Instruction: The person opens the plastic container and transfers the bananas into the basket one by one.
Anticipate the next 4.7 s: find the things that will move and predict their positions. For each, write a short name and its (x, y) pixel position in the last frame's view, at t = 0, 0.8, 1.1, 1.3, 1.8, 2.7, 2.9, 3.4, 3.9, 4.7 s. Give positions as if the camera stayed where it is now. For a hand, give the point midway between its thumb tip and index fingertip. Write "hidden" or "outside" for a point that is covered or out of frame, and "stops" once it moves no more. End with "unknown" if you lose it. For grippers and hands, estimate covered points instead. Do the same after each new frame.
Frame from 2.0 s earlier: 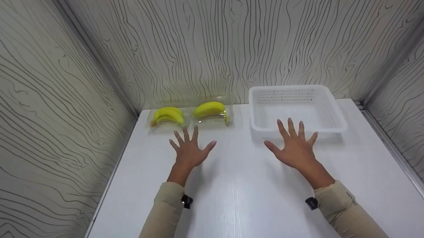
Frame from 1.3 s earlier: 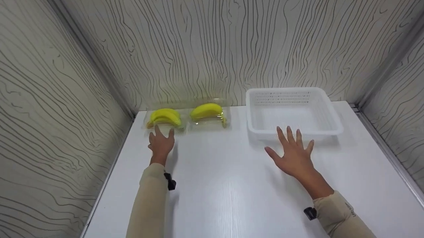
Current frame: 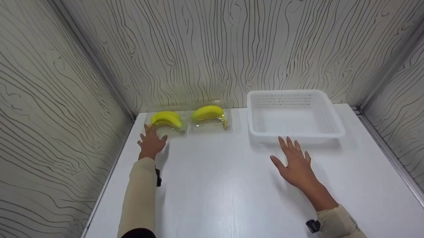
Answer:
clear plastic clamshell container: (167, 122) (165, 127) (165, 127) (165, 127) (166, 130) (167, 137) (167, 138) (168, 145) (169, 147) (179, 156)
yellow banana bunch: (167, 118) (166, 125) (166, 124) (166, 124) (167, 127) (168, 135) (167, 136) (169, 142) (170, 144) (179, 151)
left hand: (166, 136) (159, 141) (149, 135) (151, 136) (151, 140) (151, 149) (150, 150) (152, 153) (153, 157) (163, 165)
right hand: (280, 153) (283, 153) (282, 154) (280, 154) (245, 148) (205, 147) (202, 145) (195, 146) (194, 148) (205, 157)

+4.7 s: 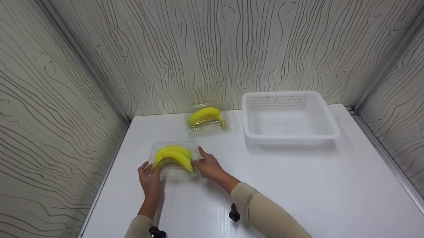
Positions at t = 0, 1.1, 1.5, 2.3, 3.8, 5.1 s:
clear plastic clamshell container: (174, 159) (207, 169) (217, 172) (228, 174) stops
yellow banana bunch: (174, 155) (207, 162) (218, 165) (228, 167) (229, 167) (226, 164)
left hand: (159, 169) (191, 176) (202, 178) (214, 180) stops
right hand: (201, 160) (235, 171) (246, 174) (258, 176) (258, 175) (236, 182)

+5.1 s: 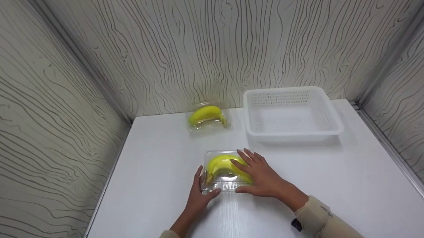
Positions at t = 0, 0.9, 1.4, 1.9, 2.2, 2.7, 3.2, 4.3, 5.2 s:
right hand: (239, 181) (237, 179) (237, 179) (237, 178) (237, 178) (238, 172) (238, 170) (242, 169) (248, 141)

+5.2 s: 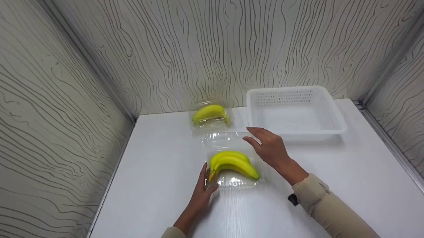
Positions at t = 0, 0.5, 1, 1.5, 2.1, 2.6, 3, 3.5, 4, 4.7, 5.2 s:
clear plastic clamshell container: (232, 162) (231, 157) stops
right hand: (250, 140) (255, 123) (252, 117) (254, 117) (261, 125) (257, 151) (240, 170) (237, 171) (237, 168) (238, 167) (239, 162)

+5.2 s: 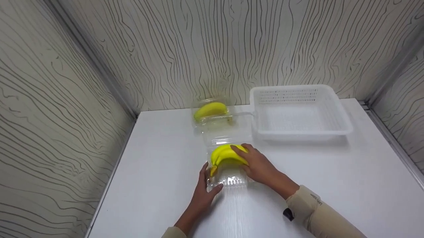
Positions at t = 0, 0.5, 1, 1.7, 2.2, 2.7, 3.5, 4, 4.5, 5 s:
yellow banana bunch: (233, 153) (237, 148) (247, 145) (268, 138) (290, 126) (304, 108) (308, 98) (311, 103) (309, 107) (307, 110)
right hand: (241, 161) (246, 158) (255, 155) (280, 150) (303, 137) (318, 120) (323, 109) (328, 112) (326, 113) (323, 118)

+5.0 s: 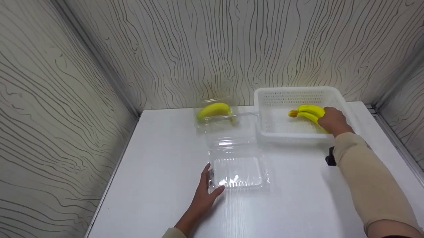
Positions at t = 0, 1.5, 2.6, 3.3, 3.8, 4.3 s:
clear plastic clamshell container: (235, 154) hidden (235, 154) (234, 154) (228, 152) (211, 157)
right hand: (329, 121) (322, 117) (273, 167) (265, 176) (260, 177) (242, 176)

